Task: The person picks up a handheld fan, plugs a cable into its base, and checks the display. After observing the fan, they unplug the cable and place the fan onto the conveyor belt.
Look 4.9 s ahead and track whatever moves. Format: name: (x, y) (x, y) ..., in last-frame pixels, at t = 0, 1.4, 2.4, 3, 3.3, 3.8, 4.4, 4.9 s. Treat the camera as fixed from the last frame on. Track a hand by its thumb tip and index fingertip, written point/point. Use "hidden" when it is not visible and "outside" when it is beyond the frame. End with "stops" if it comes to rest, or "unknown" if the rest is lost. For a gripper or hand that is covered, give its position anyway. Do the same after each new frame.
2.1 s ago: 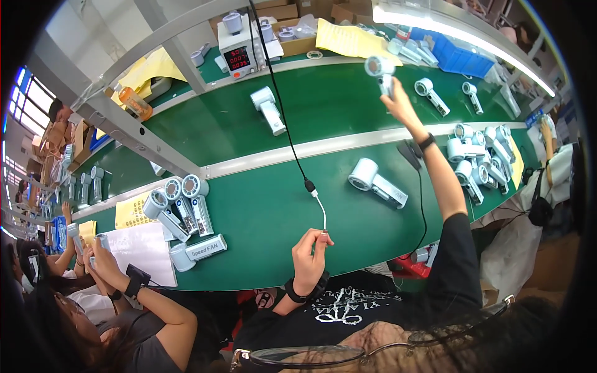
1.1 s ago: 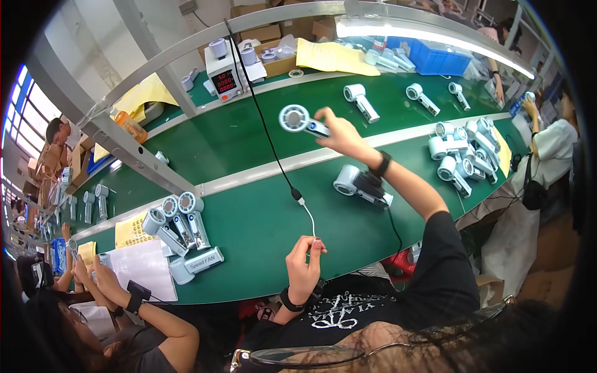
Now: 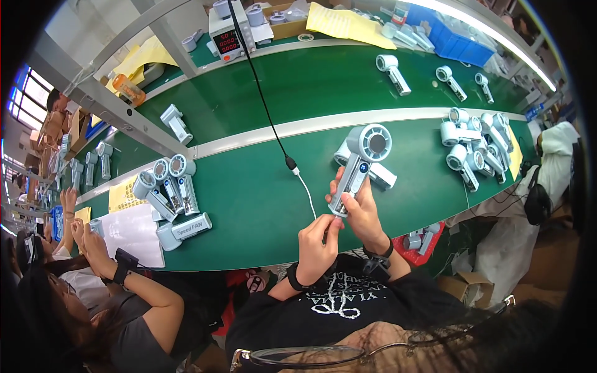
white charging cable with black lead: (307, 190) (306, 189) (302, 188) (287, 191) (290, 191) (301, 193) stops
light blue handheld fan: (358, 168) (344, 166) (319, 71) (387, 65) stops
light blue handheld fan: (175, 123) (175, 123) (175, 123) (227, 105) (306, 98) (356, 151) (352, 157) (352, 159)
left hand: (337, 218)/(338, 226) (335, 224)/(333, 226) (307, 218)/(307, 218) (297, 219)/(298, 220) (315, 219)/(317, 221) (348, 218)/(350, 220) (340, 216)/(342, 219) (336, 216)/(338, 223)
right hand: (340, 195)/(343, 166) (331, 200)/(337, 166) (327, 80)/(332, 56) (271, 103)/(262, 88) (335, 132)/(335, 111) (364, 174)/(345, 150) (340, 187)/(343, 156) (334, 193)/(345, 156)

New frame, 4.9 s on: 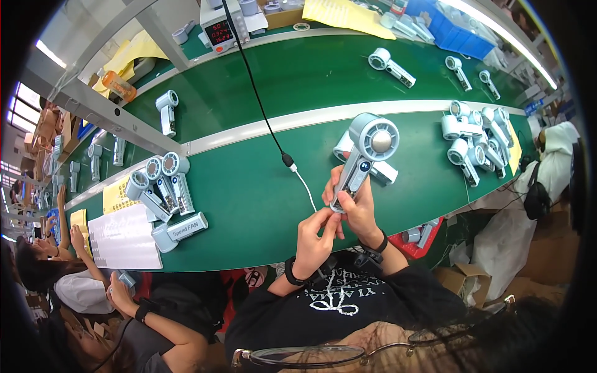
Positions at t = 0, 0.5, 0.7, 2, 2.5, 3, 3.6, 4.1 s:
white charging cable with black lead: (305, 186) (307, 187) (306, 186) (296, 183) (263, 189) (290, 193) (305, 189) (307, 191)
light blue handheld fan: (360, 161) (354, 158) (351, 157) (414, 60) stops
light blue handheld fan: (168, 112) (168, 112) (168, 112) (168, 112) (205, 85) (322, 158) (350, 170) (365, 174)
left hand: (338, 214)/(339, 221) (335, 216)/(339, 219) (337, 219)/(338, 222) (297, 212)/(301, 216) (282, 214)/(286, 218) (338, 217)/(341, 222) (341, 220)/(346, 228) (343, 227)/(348, 235)
right hand: (337, 192)/(347, 152) (334, 194)/(341, 154) (334, 195)/(340, 155) (242, 81)/(262, 61) (248, 77)/(245, 80) (357, 168)/(341, 151) (358, 187)/(350, 165) (361, 212)/(358, 178)

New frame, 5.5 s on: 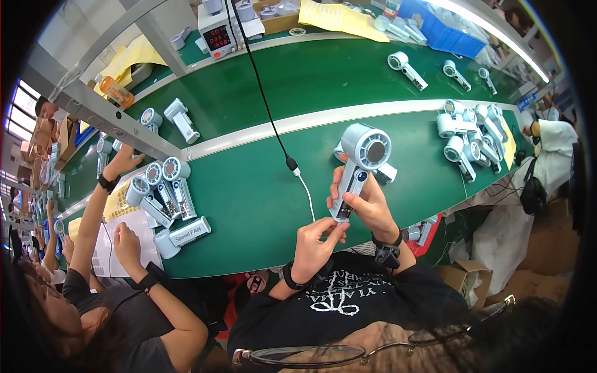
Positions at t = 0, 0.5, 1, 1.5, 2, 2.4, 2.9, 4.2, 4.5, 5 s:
white charging cable with black lead: (308, 192) (305, 188) (307, 188) (308, 187) (308, 190) (307, 189) (308, 190) (303, 220) (303, 222) (300, 187)
light blue handheld fan: (357, 172) (317, 147) (342, 58) (405, 66) stops
light blue handheld fan: (375, 167) (375, 167) (375, 167) (361, 153) (370, 156) (356, 159) (359, 158) (284, 162) (285, 165) (349, 169)
light blue handheld fan: (181, 120) (181, 120) (181, 120) (181, 120) (181, 120) (181, 120) (181, 120) (283, 82) (303, 110) (323, 151)
left hand: (345, 225)/(345, 226) (334, 216)/(336, 218) (329, 218)/(331, 220) (327, 213)/(331, 216) (349, 211)/(352, 213) (342, 212)/(346, 217) (339, 213)/(341, 222) (292, 215)/(301, 218) (294, 218)/(304, 218) (334, 223)/(333, 218)
right hand: (343, 196)/(341, 156) (338, 185)/(335, 144) (347, 76)/(353, 62) (364, 176)/(370, 152) (365, 171)/(352, 150) (354, 174)/(339, 152) (349, 183)/(346, 148) (294, 107)/(283, 90) (324, 142)/(308, 121) (353, 177)/(351, 149)

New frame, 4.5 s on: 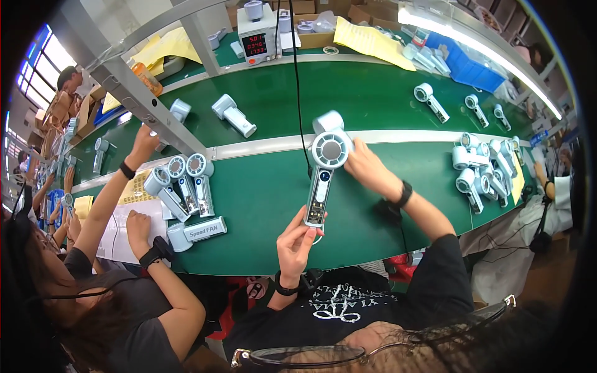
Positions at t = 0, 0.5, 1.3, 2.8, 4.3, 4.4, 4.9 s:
white charging cable with black lead: (321, 234) (323, 200) (319, 199) (327, 203) (329, 204) (329, 206) (334, 206)
light blue handheld fan: (324, 177) (383, 191) (453, 105) stops
light blue handheld fan: (332, 128) (350, 170) stops
light blue handheld fan: (233, 115) (233, 115) (233, 115) (391, 178) (393, 204) (397, 208) (415, 194)
left hand: (313, 229)/(321, 230) (350, 238)/(350, 233) (328, 227)/(325, 227) (364, 233)/(367, 235) (360, 247)/(361, 245) (362, 248)/(363, 246) (362, 237)/(358, 243)
right hand: (347, 161)/(335, 139) (376, 197)/(375, 170) (350, 148)/(362, 133) (378, 198)/(366, 182) (361, 224)/(363, 181) (362, 225)/(365, 182) (373, 209)/(377, 173)

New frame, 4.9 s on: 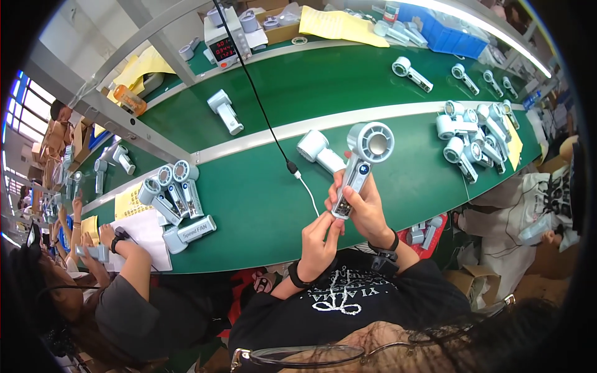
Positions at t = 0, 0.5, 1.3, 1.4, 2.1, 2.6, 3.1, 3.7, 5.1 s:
white charging cable with black lead: (309, 192) (304, 185) (296, 186) (296, 187) (302, 190) (303, 192) (306, 194) (305, 192) (301, 189)
light blue handheld fan: (359, 168) (359, 48) (392, 66) stops
light blue handheld fan: (225, 111) (225, 111) (258, 97) (271, 93) (342, 148) (340, 155) (341, 156) (329, 152) (329, 74)
left hand: (340, 219)/(338, 227) (307, 212)/(309, 220) (289, 211)/(294, 220) (290, 211)/(295, 220) (344, 211)/(347, 217) (340, 216)/(343, 227) (343, 223)/(349, 228) (342, 221)/(343, 224) (318, 219)/(320, 224)
right hand: (343, 190)/(347, 154) (365, 85)/(377, 65) (264, 110)/(272, 85) (283, 97)/(285, 89) (357, 171)/(347, 153) (348, 184)/(343, 160) (347, 195)/(344, 158) (346, 191)/(340, 157) (338, 94)/(347, 75)

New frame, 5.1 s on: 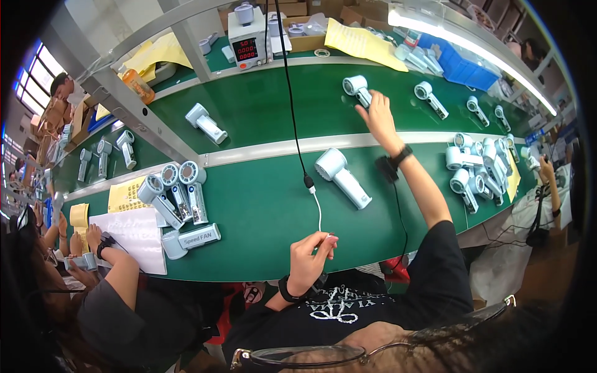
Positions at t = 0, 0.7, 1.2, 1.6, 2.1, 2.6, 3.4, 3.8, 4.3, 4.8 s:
white charging cable with black lead: (318, 206) (320, 207) (322, 210) (329, 211) (325, 217) (328, 213) (326, 208) (326, 207) (325, 206) (326, 211)
light blue handheld fan: (341, 177) (378, 174) (373, 189) (380, 189) (383, 196) (385, 196) (380, 183) (359, 89) (381, 95) (381, 95)
light blue handheld fan: (361, 93) (390, 102) stops
light blue handheld fan: (206, 123) (206, 123) (206, 123) (206, 123) (206, 123) (206, 123) (206, 123) (206, 123) (322, 100) (384, 185)
left hand: (333, 237)/(333, 243) (346, 237)/(348, 242) (358, 238)/(361, 248) (354, 238)/(359, 249) (356, 248)/(360, 258) (359, 249)/(363, 255) (347, 240)/(347, 244) (341, 238)/(340, 241) (331, 234)/(334, 237) (362, 239)/(366, 243)
right hand: (358, 113)/(370, 95) (384, 187)/(370, 173) (371, 203)/(361, 184) (371, 206)/(364, 183) (368, 220)/(362, 190) (370, 222)/(361, 181) (375, 190)/(369, 168) (359, 95)/(368, 81) (320, 108)/(326, 99) (372, 197)/(355, 175)

